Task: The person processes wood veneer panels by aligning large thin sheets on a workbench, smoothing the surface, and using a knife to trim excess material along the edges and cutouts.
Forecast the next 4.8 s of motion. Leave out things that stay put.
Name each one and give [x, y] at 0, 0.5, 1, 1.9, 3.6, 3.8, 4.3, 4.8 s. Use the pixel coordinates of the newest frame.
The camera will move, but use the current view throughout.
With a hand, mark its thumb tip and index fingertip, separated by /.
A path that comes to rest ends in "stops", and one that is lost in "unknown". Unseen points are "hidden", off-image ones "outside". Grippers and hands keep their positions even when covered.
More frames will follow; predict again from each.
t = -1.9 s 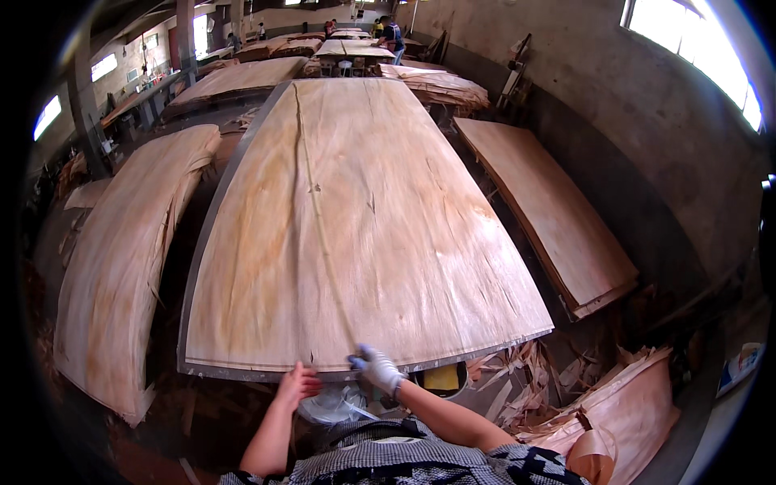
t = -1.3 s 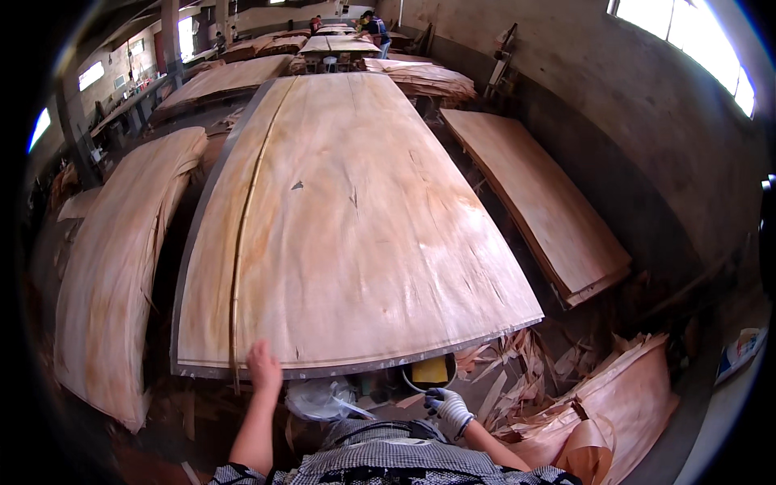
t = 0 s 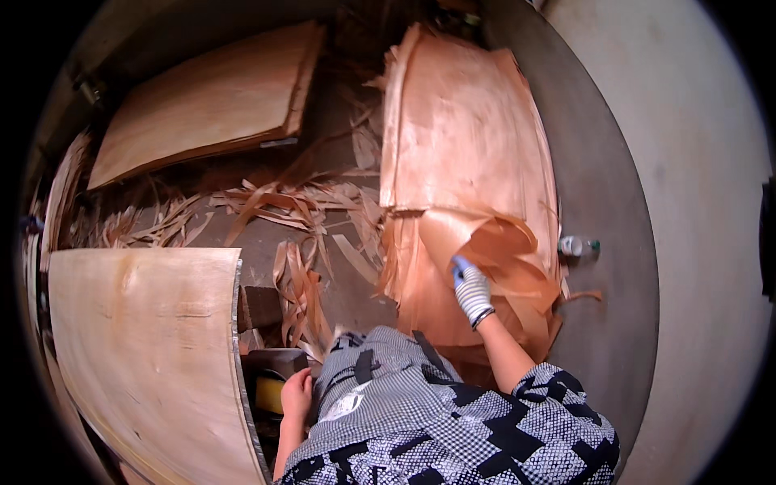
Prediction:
black trimming knife: hidden hidden [254, 90] [133, 103] hidden hidden hidden hidden
wide pinkish veneer strip: [479, 249] [422, 248] [98, 231] [74, 113] [46, 209] [47, 223] [49, 263] [51, 286]
left hand: [309, 379]/[308, 372] [284, 318]/[286, 310] [196, 177]/[175, 153] [58, 165]/[55, 160] [67, 276]/[69, 277] [82, 288]/[84, 290] [93, 308]/[95, 310] [90, 323]/[91, 324]
right hand: [459, 269]/[460, 256] [476, 203]/[477, 203] [245, 105]/[246, 105] [122, 114]/[124, 114] [54, 177]/[53, 178] [50, 202]/[50, 204] [52, 262]/[52, 263] [56, 289]/[56, 288]

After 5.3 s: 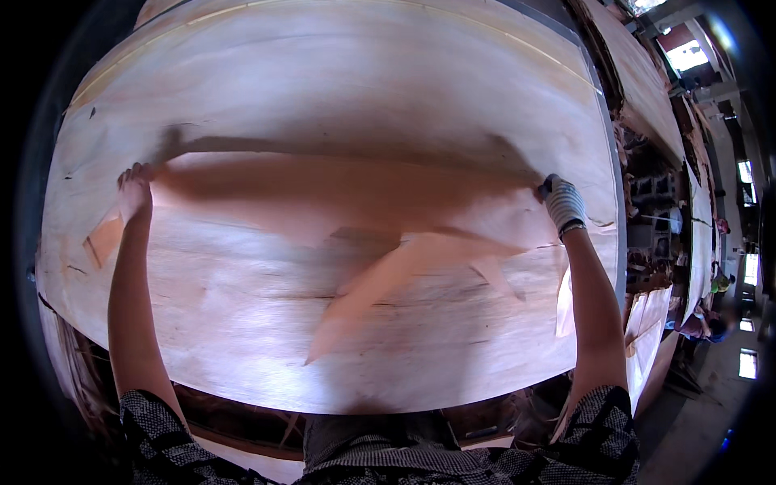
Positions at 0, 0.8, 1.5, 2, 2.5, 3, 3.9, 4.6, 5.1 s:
black trimming knife: [544, 189] [367, 164] [340, 200] [393, 213] [545, 231] [487, 198] [345, 163] [556, 214] [589, 184]
wide pinkish veneer strip: [346, 194] [279, 185] [300, 178] [366, 199] [409, 210] [345, 196] [294, 177] [436, 198] [450, 204]
left hand: [146, 178]/[147, 176] [173, 185]/[166, 165] [230, 171]/[227, 151] [334, 196]/[340, 168] [341, 209]/[352, 184] [364, 203]/[368, 180] [214, 188]/[179, 159] [366, 192]/[379, 174] [374, 195]/[383, 174]
right hand: [541, 186]/[547, 184] [361, 175]/[360, 172] [353, 206]/[351, 198] [407, 220]/[405, 215] [550, 232]/[549, 227] [493, 207]/[486, 197] [358, 169]/[359, 160] [561, 218]/[561, 210] [582, 200]/[590, 188]

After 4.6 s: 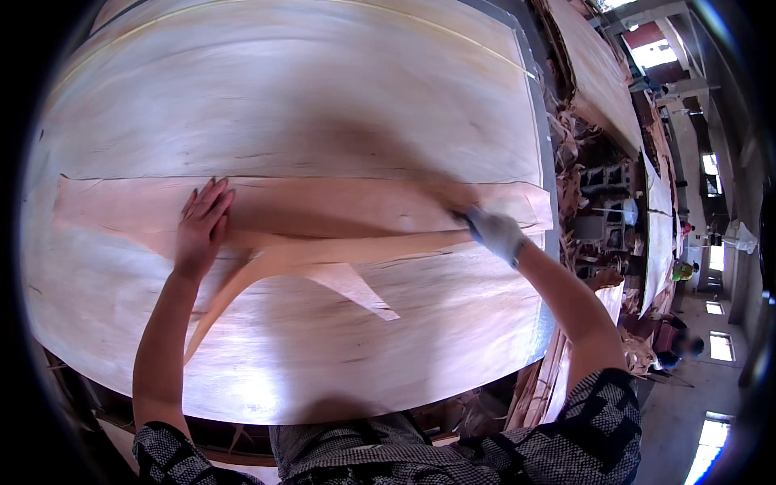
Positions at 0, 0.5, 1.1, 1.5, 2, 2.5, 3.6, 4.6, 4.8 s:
black trimming knife: [464, 219] [507, 182] [467, 320] [388, 214] [380, 206] [313, 281] hidden hidden [112, 332]
wide pinkish veneer strip: [315, 209] [334, 212] [314, 212] [305, 196] [301, 213] stops
forked veneer offcut: hidden hidden [310, 252] [310, 252] [310, 252] [271, 268] [231, 392] stops
narrow veneer offcut: hidden hidden [385, 221] [308, 304] [96, 367] [258, 420] hidden hidden hidden
left hand: [220, 215]/[231, 194] [228, 217]/[238, 193] [235, 215]/[236, 188] [255, 207]/[245, 166] [119, 445]/[108, 451] [251, 470]/[258, 473] unknown
right hand: [471, 224]/[471, 214] [498, 202]/[509, 187] [456, 324]/[457, 315] [395, 222]/[391, 216] [380, 214]/[381, 205] [310, 290]/[317, 287] unknown

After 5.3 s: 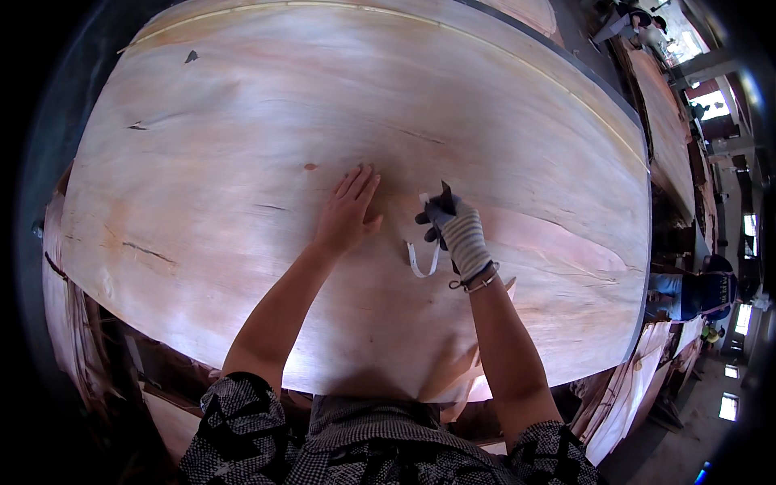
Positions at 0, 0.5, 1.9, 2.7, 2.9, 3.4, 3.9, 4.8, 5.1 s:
black trimming knife: [445, 204] [436, 216] [619, 330] [632, 308] [634, 302] [633, 294] [607, 270] [616, 271] [617, 327]
short white tape strip: [422, 264] [417, 233] hidden [636, 321] [638, 314] [630, 290] [619, 266] [623, 268] [632, 275]
left hand: [377, 215]/[377, 176] [381, 212]/[402, 188] [589, 267]/[599, 256] [610, 269]/[618, 263] [615, 265]/[616, 262] [605, 255]/[612, 248] [602, 257]/[611, 254] [612, 266]/[616, 259] [589, 274]/[598, 263]
right hand: [427, 202]/[427, 203] [419, 218]/[425, 223] [615, 323]/[613, 324] [629, 302]/[626, 303] [633, 294]/[630, 294] [631, 288]/[628, 290] [604, 269]/[600, 274] [611, 273]/[611, 277] [612, 324]/[611, 329]

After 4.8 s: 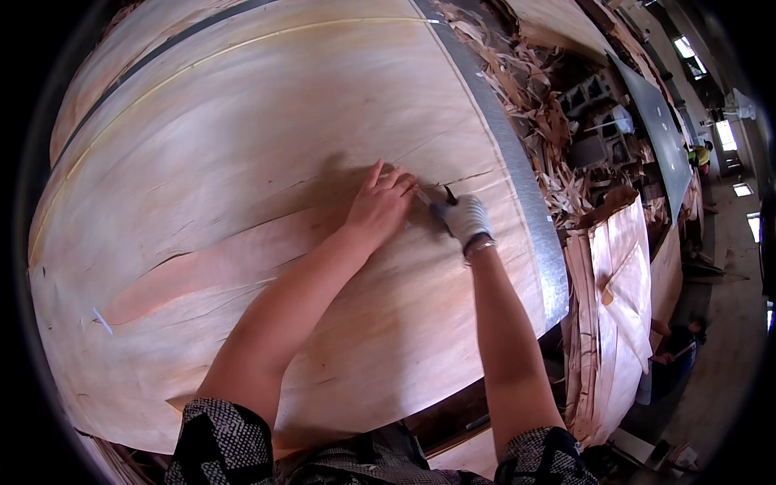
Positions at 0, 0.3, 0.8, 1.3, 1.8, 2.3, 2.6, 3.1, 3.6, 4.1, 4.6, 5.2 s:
black trimming knife: [450, 198] [492, 290] [266, 336] hidden hidden hidden hidden [202, 319] [201, 273] [239, 247] [339, 259] [418, 269]
short white tape strip: hidden hidden hidden hidden hidden hidden hidden [178, 317] [187, 280] [219, 248] [313, 262] [391, 269]
left hand: [407, 205]/[413, 187] [316, 264]/[319, 238] [70, 375]/[61, 363] unknown
right hand: [434, 208]/[450, 211] [478, 290]/[482, 299] [254, 342]/[260, 340] unknown

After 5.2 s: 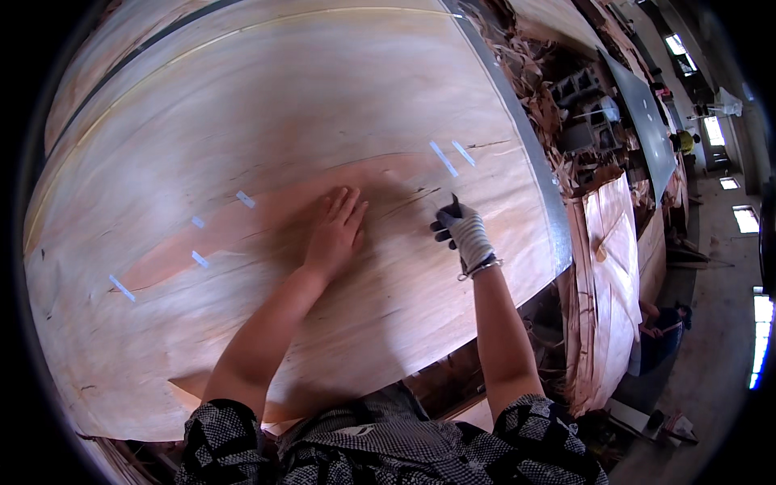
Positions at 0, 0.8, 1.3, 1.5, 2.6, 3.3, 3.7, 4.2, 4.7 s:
black trimming knife: [455, 210] [411, 334] [310, 364] [267, 441] [132, 459] [104, 433] hidden hidden hidden
forked veneer offcut: [273, 412] [252, 428] [304, 429] [296, 440] [195, 454] [135, 472] hidden hidden hidden
short white tape strip: [434, 209] [420, 192] hidden hidden hidden hidden hidden hidden hidden
left hand: [360, 229]/[366, 203] [229, 389]/[209, 370] [317, 447]/[317, 440] [316, 460]/[313, 456] outside/[261, 484] [146, 475]/[145, 472] [126, 472]/[123, 471] [105, 448]/[98, 446] unknown
right hand: [438, 208]/[438, 210] [403, 338]/[408, 341] [303, 374]/[307, 368] [270, 446]/[266, 437] [134, 463]/[132, 457] [106, 438]/[105, 433] unknown

